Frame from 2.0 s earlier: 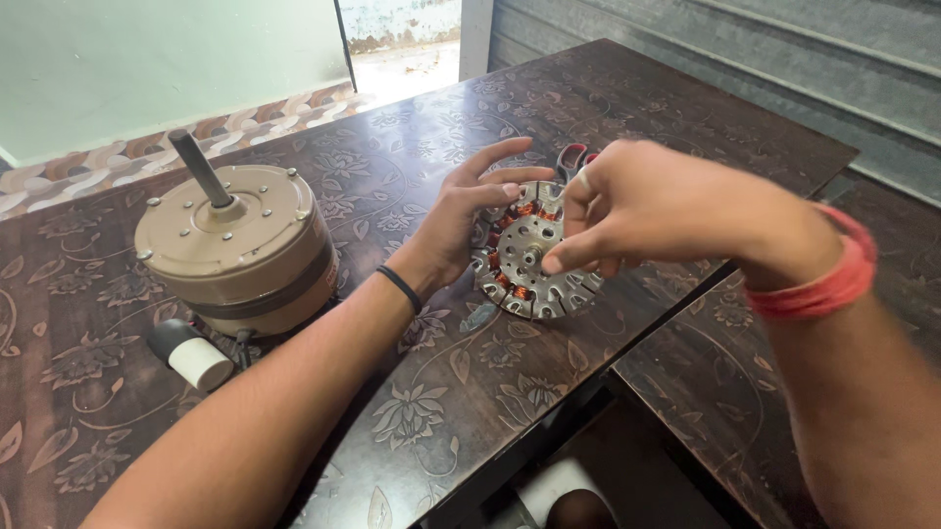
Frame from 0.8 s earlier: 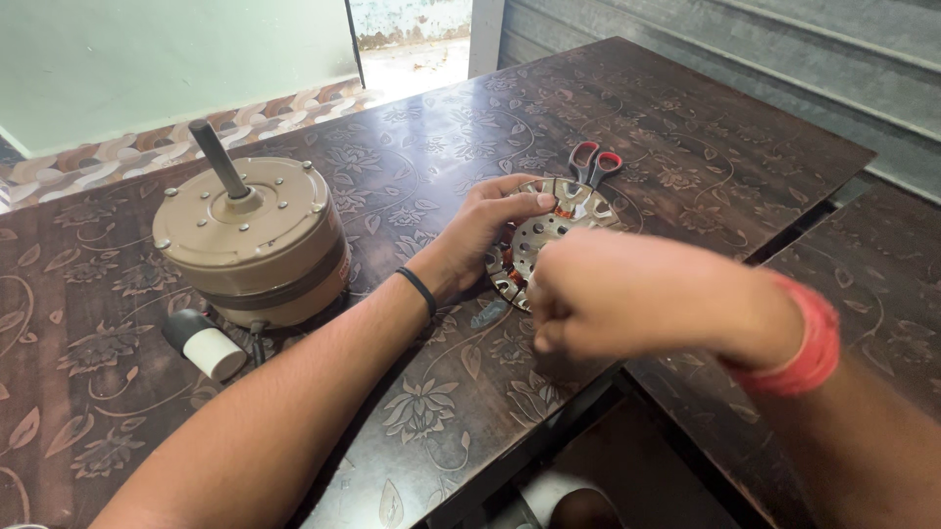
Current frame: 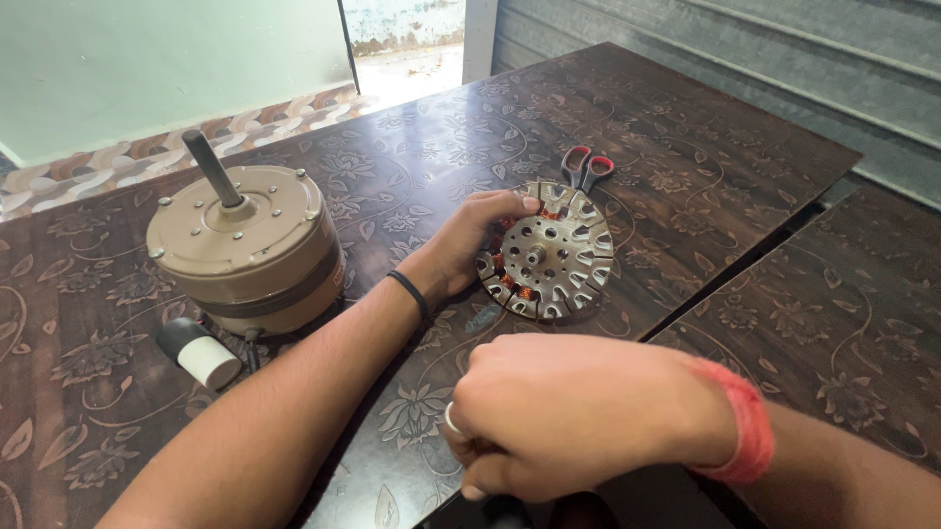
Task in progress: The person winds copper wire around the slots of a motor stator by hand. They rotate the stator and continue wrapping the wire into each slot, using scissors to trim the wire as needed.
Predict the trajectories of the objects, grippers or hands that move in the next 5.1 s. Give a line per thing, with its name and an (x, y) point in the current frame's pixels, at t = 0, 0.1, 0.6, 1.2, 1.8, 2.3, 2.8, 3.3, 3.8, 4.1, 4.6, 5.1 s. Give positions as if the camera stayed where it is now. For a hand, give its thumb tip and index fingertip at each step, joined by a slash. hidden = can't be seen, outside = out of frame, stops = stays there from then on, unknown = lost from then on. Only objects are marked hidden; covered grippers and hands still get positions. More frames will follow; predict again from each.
thin copper wire strand: (504, 316) (511, 301) (563, 187) (576, 190) (562, 188) (554, 215) (502, 235) (515, 257) (507, 314) (519, 287) (532, 286) (549, 308)
left hand: (532, 202)/(540, 215) (530, 202)/(539, 213) (527, 201)/(540, 211) (538, 205)/(546, 196) (538, 208)/(550, 207) (537, 206)/(544, 208) (531, 199)/(545, 180) (539, 211)/(549, 182) (544, 207)/(546, 187) (544, 208)/(551, 187) (545, 208)/(552, 194) (547, 211)/(554, 196)
right hand: (478, 489)/(504, 469) (502, 465)/(522, 444) (575, 184)/(565, 188) (568, 195)/(543, 202) (567, 192)/(554, 188) (564, 222)/(557, 204) (558, 237)/(508, 236) (545, 249)/(520, 260) outside (569, 295)/(502, 298) (589, 515)/(599, 509) outside/(641, 524)

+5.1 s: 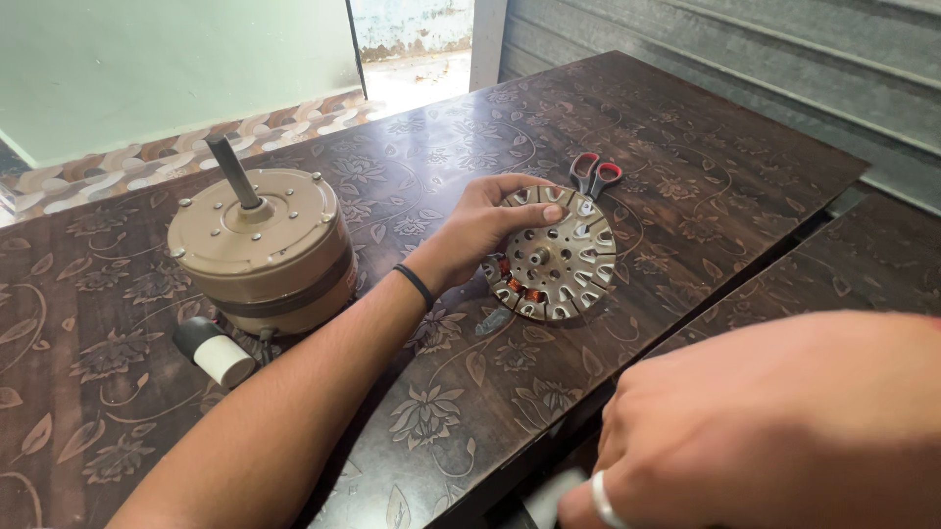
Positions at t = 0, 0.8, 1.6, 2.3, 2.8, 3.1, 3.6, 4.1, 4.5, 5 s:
thin copper wire strand: (559, 309) (562, 216) (590, 204) (588, 196) (583, 194) (583, 197) (573, 191) (555, 187) (556, 191) (549, 223)
left hand: (555, 213)/(561, 198) (539, 207)/(552, 201) (533, 206)/(549, 211) (579, 191)/(533, 175) (596, 263)/(549, 253) (571, 230)/(555, 244) (556, 192)/(539, 209) (541, 182)/(528, 192) (542, 196)/(525, 209) (535, 223)/(527, 232)
right hand: outside/(649, 521) (570, 221)/(562, 203) (589, 204)/(580, 190) (600, 193)/(592, 197) (594, 192)/(587, 198) (595, 191)/(588, 196) (590, 184)/(581, 186) (567, 180)/(554, 198) (566, 190)/(551, 205) (569, 213)/(561, 208)

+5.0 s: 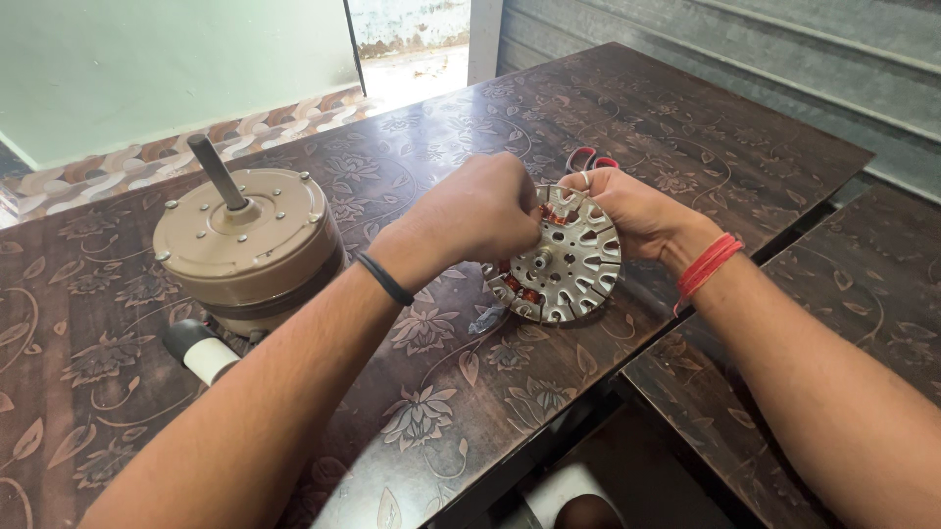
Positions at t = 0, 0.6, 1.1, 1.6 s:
thin copper wire strand: (540, 220) (540, 227) (540, 230) (548, 240)
left hand: (526, 221)/(518, 230) (520, 240)/(515, 236) (514, 255)/(509, 257) (549, 250)/(515, 241)
right hand: (561, 210)/(553, 205) (587, 191)/(568, 182) (561, 223)/(553, 190) (570, 218)/(579, 185)

